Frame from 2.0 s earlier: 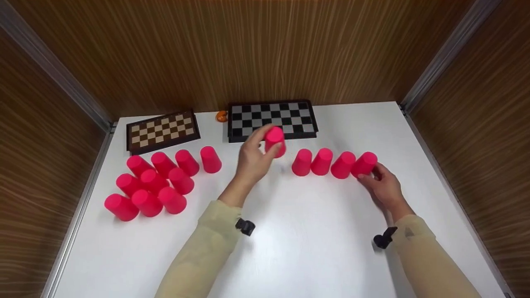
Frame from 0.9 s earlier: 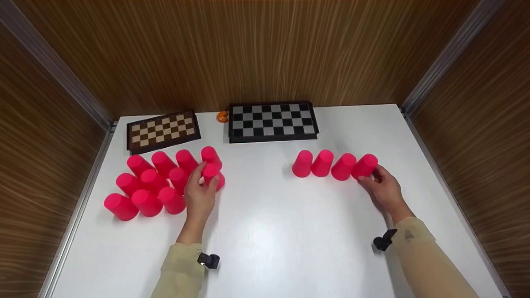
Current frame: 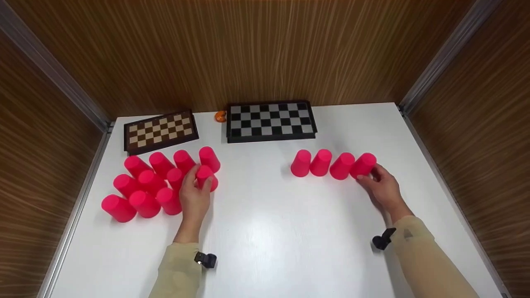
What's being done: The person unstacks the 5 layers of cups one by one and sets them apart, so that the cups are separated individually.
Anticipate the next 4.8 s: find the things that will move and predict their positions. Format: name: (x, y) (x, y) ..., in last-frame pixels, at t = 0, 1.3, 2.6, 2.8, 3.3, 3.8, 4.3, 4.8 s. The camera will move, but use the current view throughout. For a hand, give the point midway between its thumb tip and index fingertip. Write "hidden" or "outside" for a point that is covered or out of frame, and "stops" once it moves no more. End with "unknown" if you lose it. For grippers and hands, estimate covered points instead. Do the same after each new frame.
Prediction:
pink plastic cup: (301, 163) (301, 163) (297, 165) (285, 170) (251, 184) (218, 196) (203, 200) (201, 199)
left hand: (211, 170) (272, 149) (305, 156) (292, 161) (256, 175) (222, 187) (207, 193) (205, 191)

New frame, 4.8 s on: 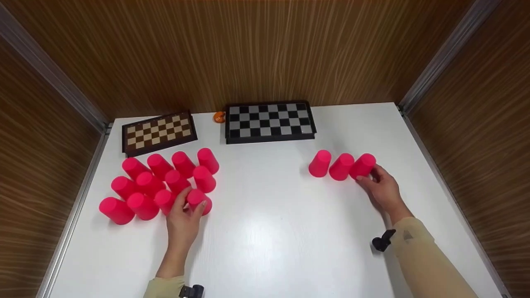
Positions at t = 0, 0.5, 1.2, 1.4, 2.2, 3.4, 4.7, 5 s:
pink plastic cup: (320, 163) (320, 163) (320, 163) (320, 163) (320, 163) (262, 156) (236, 159) (236, 159)
left hand: (204, 193) (203, 192) (202, 179) (224, 165) (324, 140) (267, 148) (240, 150) (240, 150)

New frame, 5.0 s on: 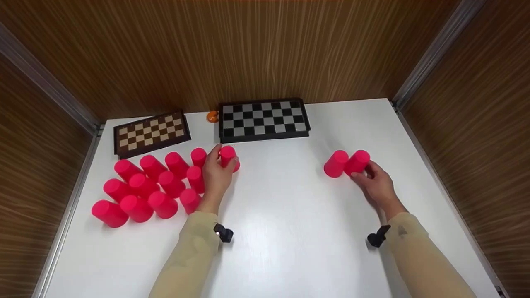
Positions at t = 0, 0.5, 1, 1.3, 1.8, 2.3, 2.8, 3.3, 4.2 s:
pink plastic cup: (336, 163) (336, 163) (336, 163) (336, 163) (337, 162) (335, 166) (295, 172) (256, 183) (237, 196)
pink plastic cup: (357, 163) (357, 163) (358, 163) (356, 163) (356, 163) (356, 163) (355, 162) (355, 163) (306, 151)
left hand: (234, 149) (245, 138) (308, 139) (330, 145) (342, 153) (340, 159) (302, 164) (262, 172) (242, 188)
right hand: (360, 163) (360, 163) (360, 163) (359, 163) (357, 164) (358, 164) (360, 163) (359, 163) (310, 153)

